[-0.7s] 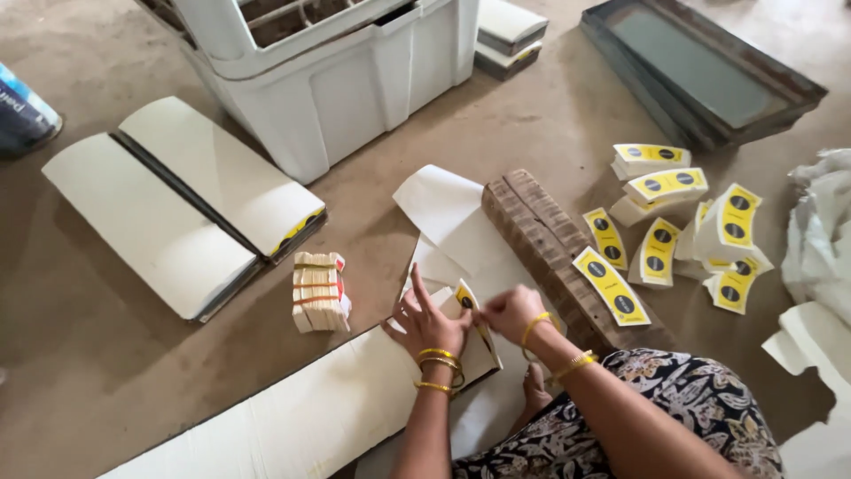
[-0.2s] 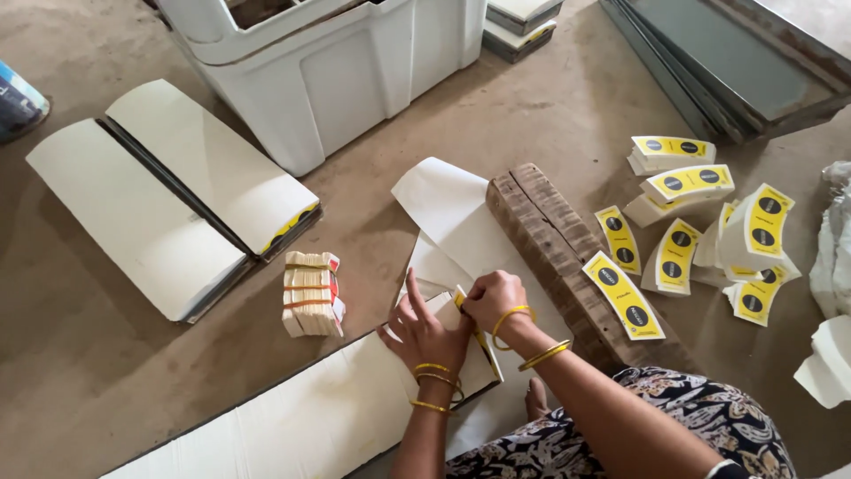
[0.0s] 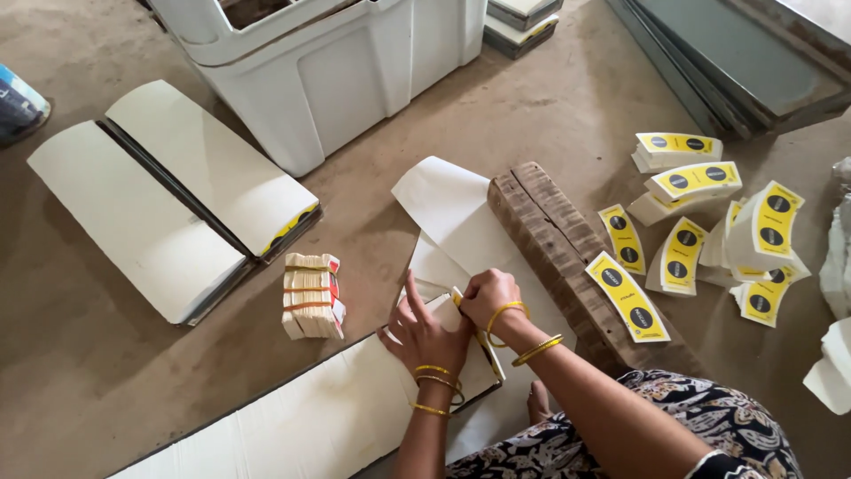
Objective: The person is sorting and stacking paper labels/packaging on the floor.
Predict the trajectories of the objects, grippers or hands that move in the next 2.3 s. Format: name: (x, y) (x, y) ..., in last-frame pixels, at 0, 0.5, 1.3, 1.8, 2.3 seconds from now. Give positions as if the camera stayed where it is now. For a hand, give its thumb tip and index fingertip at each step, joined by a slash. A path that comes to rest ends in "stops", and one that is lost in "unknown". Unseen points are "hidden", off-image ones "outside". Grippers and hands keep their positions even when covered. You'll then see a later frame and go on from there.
left hand: (475, 310)/(405, 273) (474, 316)/(403, 276) (468, 319)/(403, 270) (467, 321)/(408, 272) (357, 304)/(306, 282)
right hand: (463, 300)/(467, 297) (468, 316)/(478, 313) (488, 348)/(492, 347) (488, 346)/(490, 343) (490, 290)/(489, 285)

